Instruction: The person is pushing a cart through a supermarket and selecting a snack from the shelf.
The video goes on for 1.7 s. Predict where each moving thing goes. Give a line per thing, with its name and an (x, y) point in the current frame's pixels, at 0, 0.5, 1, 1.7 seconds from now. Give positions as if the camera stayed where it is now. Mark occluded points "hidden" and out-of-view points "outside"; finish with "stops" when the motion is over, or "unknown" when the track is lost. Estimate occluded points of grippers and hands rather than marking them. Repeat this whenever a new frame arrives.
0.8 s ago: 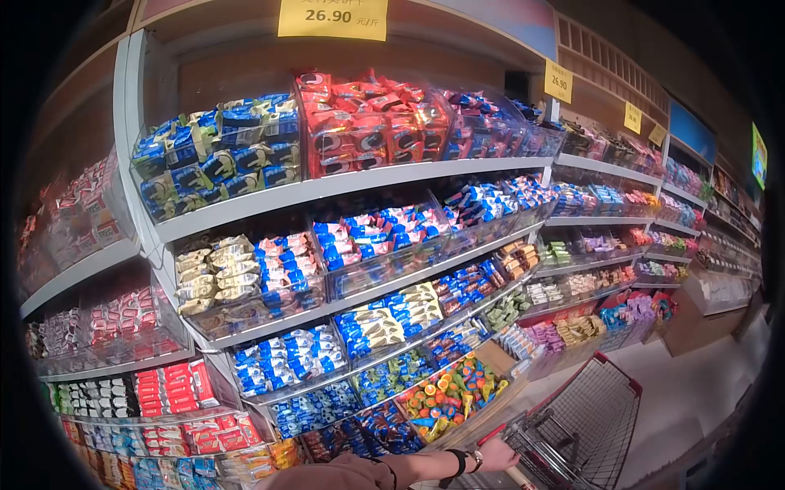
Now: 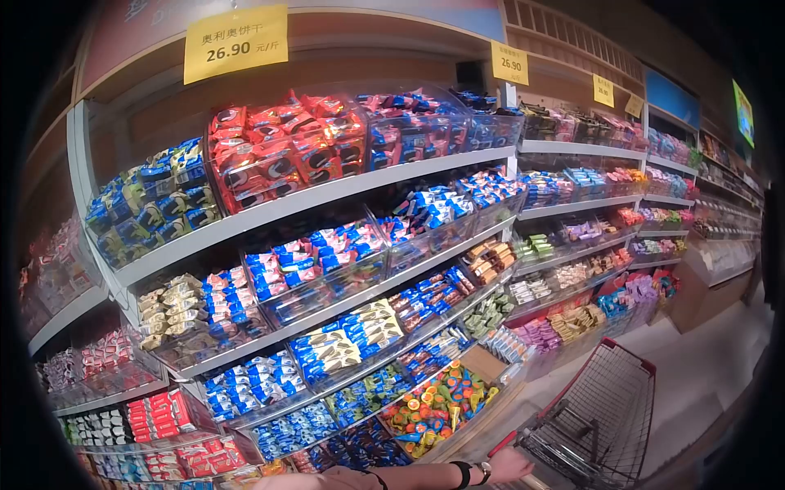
metal shopping cart with red trim: hidden (630, 397) (634, 373) (634, 344)

